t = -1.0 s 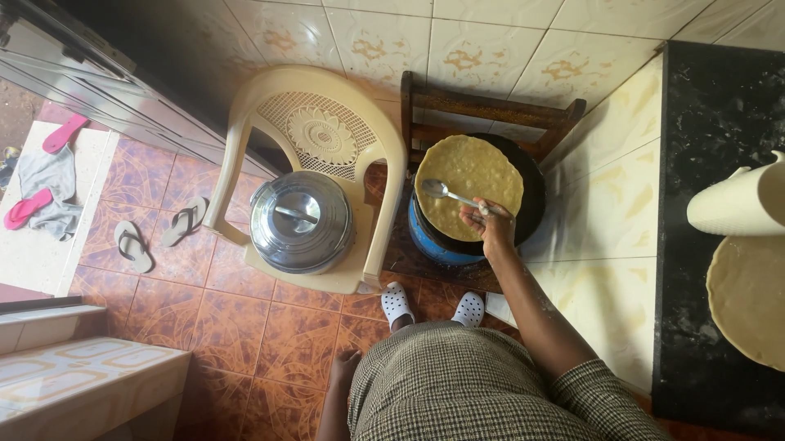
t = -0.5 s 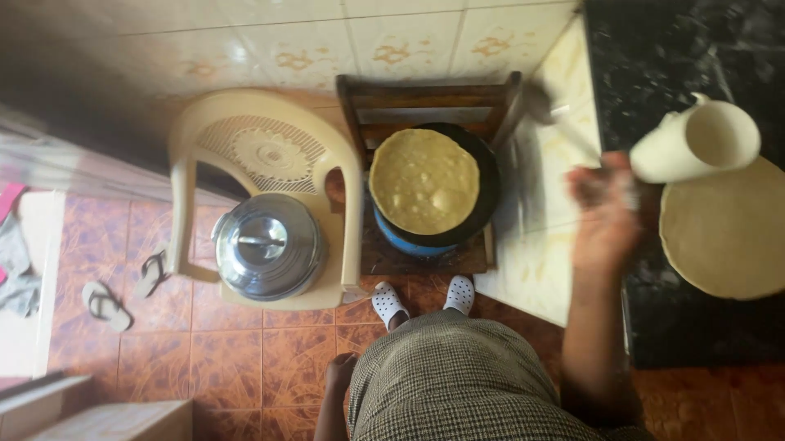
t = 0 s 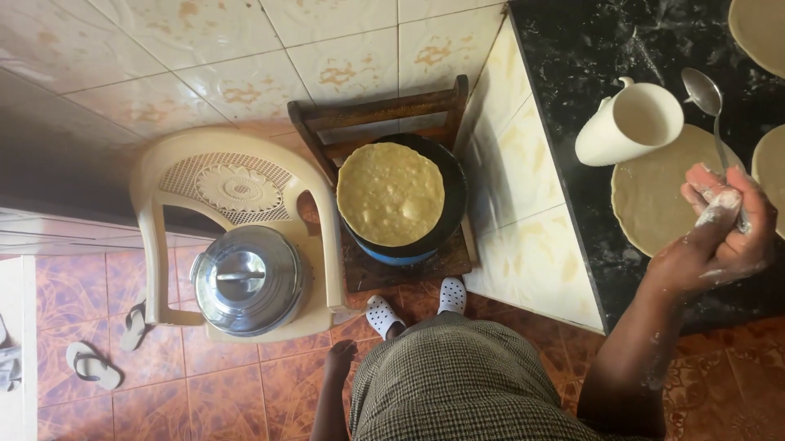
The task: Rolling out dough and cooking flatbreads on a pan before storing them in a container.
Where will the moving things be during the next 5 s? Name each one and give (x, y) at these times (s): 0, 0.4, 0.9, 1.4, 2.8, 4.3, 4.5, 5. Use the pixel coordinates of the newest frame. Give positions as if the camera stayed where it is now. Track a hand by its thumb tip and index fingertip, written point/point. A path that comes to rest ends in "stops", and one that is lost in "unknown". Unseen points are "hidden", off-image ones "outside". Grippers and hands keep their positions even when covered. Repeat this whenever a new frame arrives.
metal spoon: (718, 135) (703, 134) (484, 196) (427, 232) (461, 215) (413, 189) (377, 169) (358, 178)
left hand: (354, 343)/(354, 344) (354, 357)/(355, 357) (357, 351)/(357, 349) (353, 368)/(353, 369) (341, 360)/(344, 360) (353, 363)/(354, 364) (351, 367)/(352, 369) (353, 389)/(355, 399)
right hand: (736, 199)/(733, 174) (729, 190)/(722, 168) (525, 196)/(513, 198) (450, 219)/(444, 226) (475, 229)/(470, 217) (434, 211)/(423, 200) (395, 187)/(382, 174) (377, 192)/(363, 180)

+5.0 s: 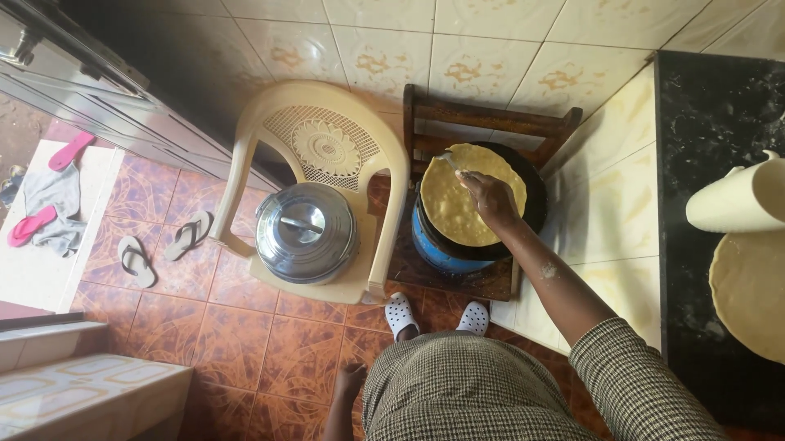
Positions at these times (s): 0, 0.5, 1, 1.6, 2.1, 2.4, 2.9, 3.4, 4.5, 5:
metal spoon: (454, 168) (457, 173) (466, 168) (567, 218) (570, 219) (536, 242) (497, 233) (516, 234) (479, 190) (477, 197)
bubbly yellow flatbread: (472, 195) (474, 196) (485, 206) (491, 207) (491, 207) (492, 204) (488, 187) stops
left hand: (366, 364)/(365, 374) (365, 348)/(366, 351) (366, 353)/(366, 354) (371, 352)/(369, 353) (372, 331)/(371, 331) (373, 341)/(368, 348) (373, 338)/(371, 338) (374, 339)/(373, 341) (367, 345)/(366, 347) (369, 347)/(367, 348)
right hand: (465, 187)/(457, 171) (472, 191)/(463, 178) (472, 169)/(474, 174) (582, 230)/(577, 219) (585, 227)/(576, 222) (564, 236)/(549, 239) (515, 232)/(503, 231) (546, 235)/(533, 233) (502, 196)/(493, 192) (503, 203)/(493, 198)

